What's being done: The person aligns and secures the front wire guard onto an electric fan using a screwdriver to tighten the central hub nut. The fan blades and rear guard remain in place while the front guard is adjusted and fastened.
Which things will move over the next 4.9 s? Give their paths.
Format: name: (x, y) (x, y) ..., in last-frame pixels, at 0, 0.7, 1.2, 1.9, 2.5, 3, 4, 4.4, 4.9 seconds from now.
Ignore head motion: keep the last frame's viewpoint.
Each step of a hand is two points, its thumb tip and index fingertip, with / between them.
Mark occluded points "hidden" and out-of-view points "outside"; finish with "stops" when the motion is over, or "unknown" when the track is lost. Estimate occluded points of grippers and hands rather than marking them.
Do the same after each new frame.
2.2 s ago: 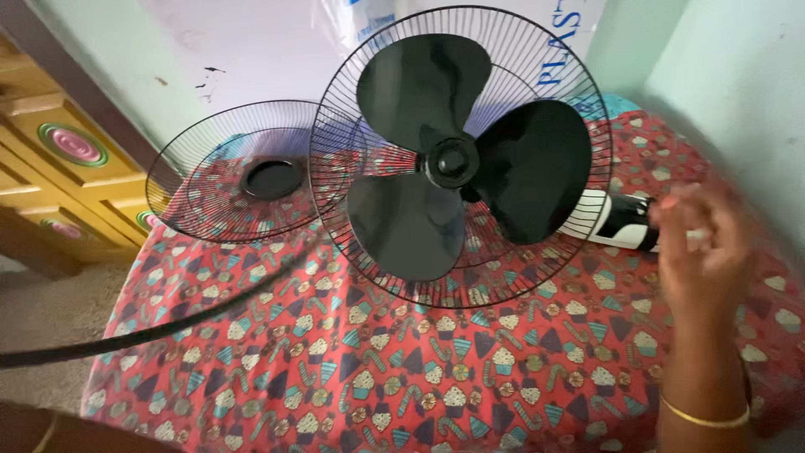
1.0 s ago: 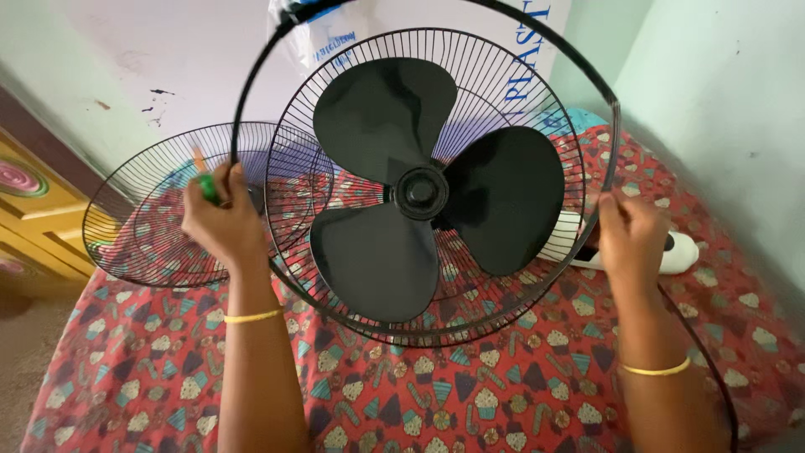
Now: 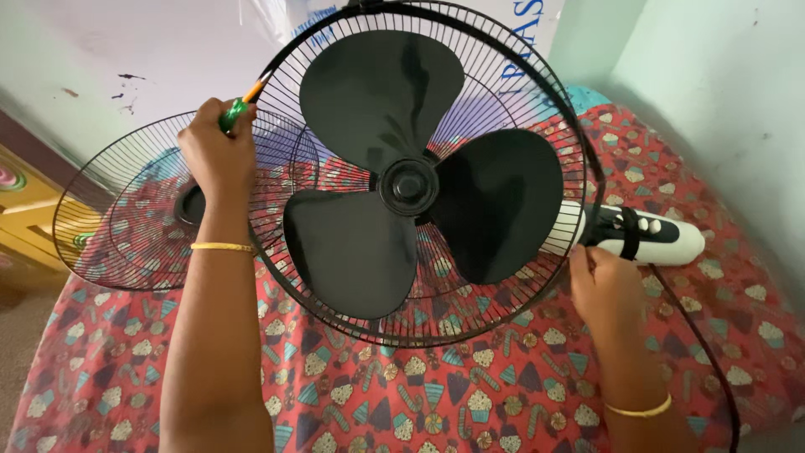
black plastic guard ring: (420, 174) (429, 158) (420, 163) (416, 164) (415, 167) (419, 168) (422, 158) (414, 163) (412, 161)
green-handled screwdriver: (240, 107) (248, 127) (246, 114) (248, 117) (252, 135) (254, 137) (189, 210) (159, 199) (186, 208)
left hand: (249, 108)/(238, 122) (245, 121)/(244, 108) (245, 114)/(243, 112) (244, 121)/(245, 119) (247, 123)/(243, 119) (247, 132)/(246, 130) (250, 203)/(226, 211) (226, 188)/(205, 199) (228, 197)/(217, 220)
right hand: (579, 249)/(584, 272) (599, 200)/(613, 192) (600, 138)/(600, 127) (593, 131)/(592, 135) (584, 138)/(587, 154) (580, 142)/(585, 143) (582, 167)/(580, 159) (584, 163)/(580, 151) (586, 168)/(581, 151)

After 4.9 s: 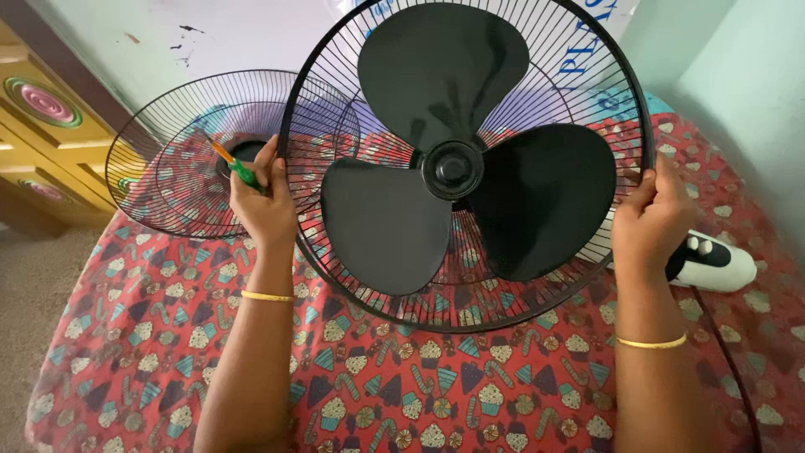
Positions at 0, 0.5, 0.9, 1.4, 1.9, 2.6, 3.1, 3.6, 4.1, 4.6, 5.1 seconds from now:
green-handled screwdriver: (235, 165) (252, 177) (265, 180) (252, 175) (223, 161) (336, 8) outside outside outside stops
left hand: (276, 159)/(263, 180) (282, 163)/(272, 146) (282, 165)/(281, 177) (284, 165)/(275, 174) (281, 153)/(258, 167) (340, 41)/(318, 12) outside outside outside outside outside
right hand: (654, 176)/(652, 157) (650, 177)/(654, 157) (648, 173)/(648, 165) (640, 177)/(646, 166) (643, 179)/(649, 164) (656, 173)/(668, 150) (667, 172)/(674, 148) (666, 167)/(661, 155) (674, 170)/(670, 155) (687, 169)/(684, 149) (658, 185)/(668, 149)

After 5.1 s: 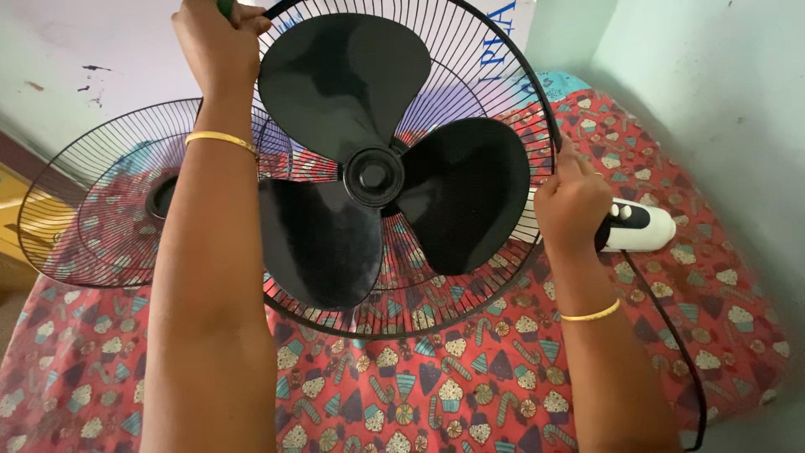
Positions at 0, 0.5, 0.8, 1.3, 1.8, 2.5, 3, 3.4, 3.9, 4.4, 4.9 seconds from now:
green-handled screwdriver: (226, 8) (229, 12) (234, 14) (242, 14) (254, 8) (246, 11) (246, 11) (223, 10) (159, 72) (176, 193) (141, 106)
left hand: (245, 22)/(232, 25) (247, 22)/(246, 19) (245, 17)/(252, 12) (249, 20)/(247, 9) (257, 24)/(252, 3) (250, 27)/(250, 7) (249, 27)/(246, 7) (257, 23)/(233, 14) (216, 98)/(186, 106) (191, 186)/(227, 193) (197, 103)/(193, 123)
right hand: (565, 169)/(567, 135) (555, 176)/(567, 143) (553, 166)/(565, 144) (540, 159)/(554, 158) (578, 144)/(598, 133) (565, 144)/(576, 139) (559, 148)/(559, 148) (556, 152)/(560, 150) (547, 155)/(560, 152) (548, 161)/(558, 157) (552, 160)/(563, 155)

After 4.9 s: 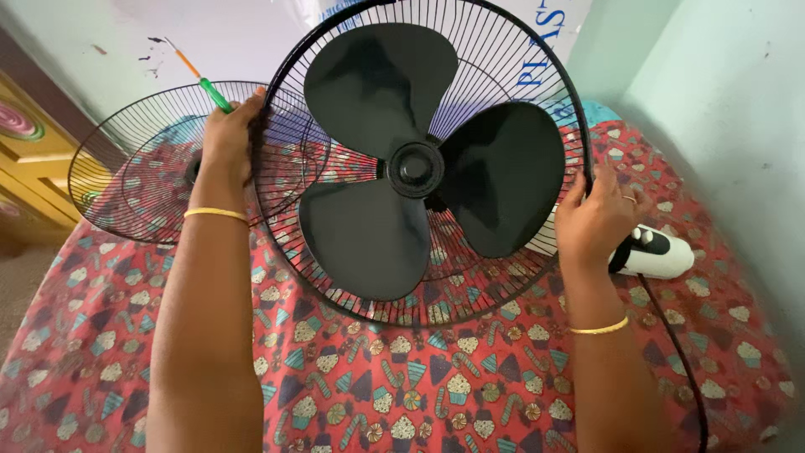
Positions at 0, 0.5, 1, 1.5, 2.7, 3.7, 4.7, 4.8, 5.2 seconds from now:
black plastic guard ring: (423, 159) (423, 159) (423, 160) (423, 156) (428, 162) (432, 169) (432, 178) stops
green-handled screwdriver: (206, 84) (198, 69) (193, 77) (189, 175) (259, 261) (300, 285) (320, 294) (318, 287) (420, 330)
left hand: (257, 87)/(249, 105) (263, 93)/(228, 96) (258, 103)/(224, 108) (249, 193)/(222, 199) (311, 284)/(283, 284) (351, 309)/(324, 302) (386, 322)/(339, 317) (387, 320)/(333, 313) (407, 343)/(389, 332)
right hand: (585, 176)/(596, 172) (583, 177)/(592, 173) (585, 180)/(593, 177) (581, 188)/(588, 178) (581, 184)/(581, 180) (586, 185)/(582, 181) (582, 183)/(590, 176) (584, 184)/(595, 173) (584, 183)/(602, 165)

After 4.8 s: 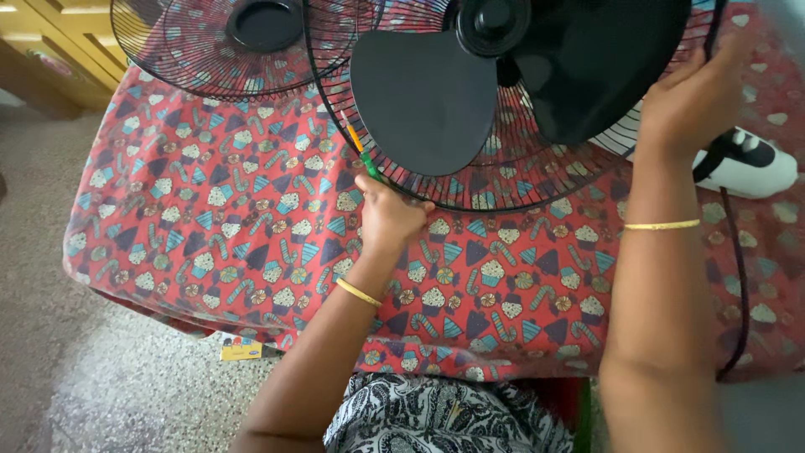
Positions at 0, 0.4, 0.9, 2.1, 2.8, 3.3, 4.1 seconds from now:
black plastic guard ring: (508, 35) (506, 36) (501, 48) outside (520, 6) outside outside
green-handled screwdriver: (365, 157) (467, 212) (528, 248) outside outside outside outside
left hand: (432, 201)/(378, 186) (451, 223)/(434, 210) (489, 232)/(497, 224) outside outside outside outside
right hand: (702, 64)/(724, 48) (702, 64)/(739, 37) (709, 60)/(731, 34) (731, 21)/(782, 27) (726, 36)/(740, 31) (727, 30)/(724, 38) (727, 32)/(713, 55)

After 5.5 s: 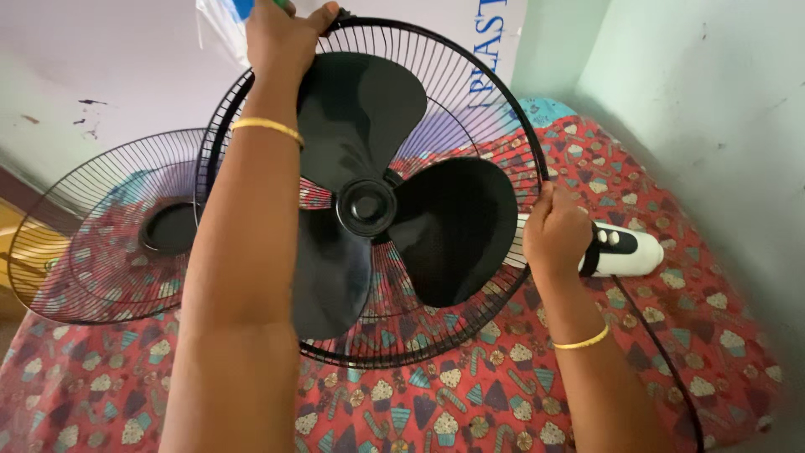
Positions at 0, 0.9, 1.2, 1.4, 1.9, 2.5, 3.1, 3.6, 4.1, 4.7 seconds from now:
green-handled screwdriver: (282, 4) hidden hidden hidden hidden hidden (237, 21) (221, 25) (223, 27) (179, 45)
left hand: (332, 10)/(289, 15) (334, 18)/(299, 7) (333, 17)/(299, 7) (336, 19)/(301, 15) (336, 20)/(295, 14) (337, 24)/(299, 15) (278, 30)/(261, 39) (280, 36)/(258, 60) (278, 28)/(245, 40) (239, 60)/(209, 68)

